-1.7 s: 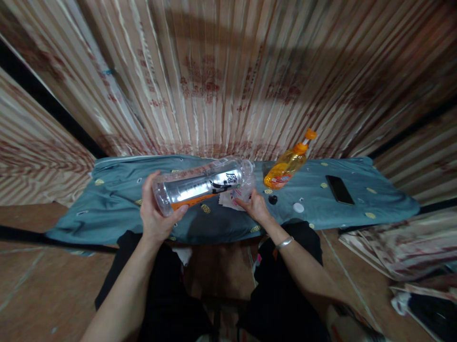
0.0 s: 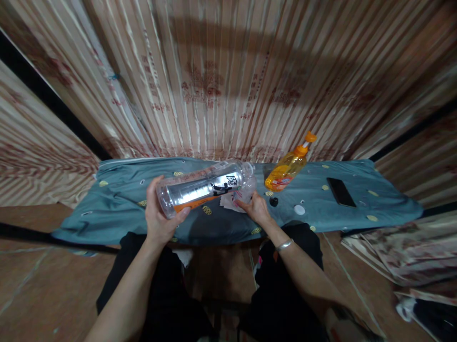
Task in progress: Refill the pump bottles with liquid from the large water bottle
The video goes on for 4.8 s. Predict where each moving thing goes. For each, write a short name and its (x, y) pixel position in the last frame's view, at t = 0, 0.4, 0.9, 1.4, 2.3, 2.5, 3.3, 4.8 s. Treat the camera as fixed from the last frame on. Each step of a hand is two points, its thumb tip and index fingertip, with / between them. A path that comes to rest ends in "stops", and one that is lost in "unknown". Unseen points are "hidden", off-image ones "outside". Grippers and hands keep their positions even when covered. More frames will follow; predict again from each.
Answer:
left hand: (190, 207)/(164, 177) (189, 207)/(163, 178) (188, 205)/(162, 179) (184, 201)/(165, 180) (181, 203)/(163, 179) (189, 208)/(160, 178) (195, 216)/(156, 183) (194, 210)/(166, 186)

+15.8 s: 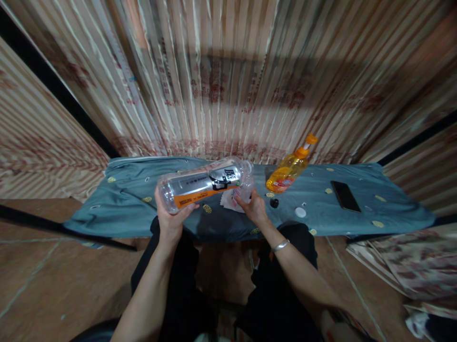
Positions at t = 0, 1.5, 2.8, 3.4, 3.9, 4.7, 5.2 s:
left hand: (194, 205)/(167, 181) (194, 205)/(166, 181) (194, 203)/(165, 179) (192, 202)/(166, 177) (192, 201)/(167, 178) (193, 202)/(178, 181) (194, 201)/(181, 182)

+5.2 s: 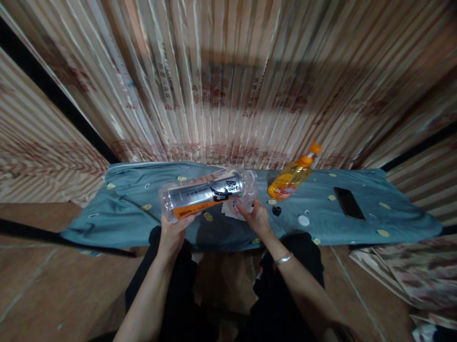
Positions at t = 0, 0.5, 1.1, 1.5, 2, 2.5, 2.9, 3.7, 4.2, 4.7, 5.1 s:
left hand: (195, 214)/(182, 192) (192, 209)/(177, 185) (192, 207)/(181, 188) (191, 207)/(180, 188) (191, 210)/(182, 195) (191, 211)/(182, 195) (192, 213)/(182, 199) (193, 216)/(180, 203) (193, 215)/(181, 207) (192, 215)/(178, 194) (193, 215)/(183, 202)

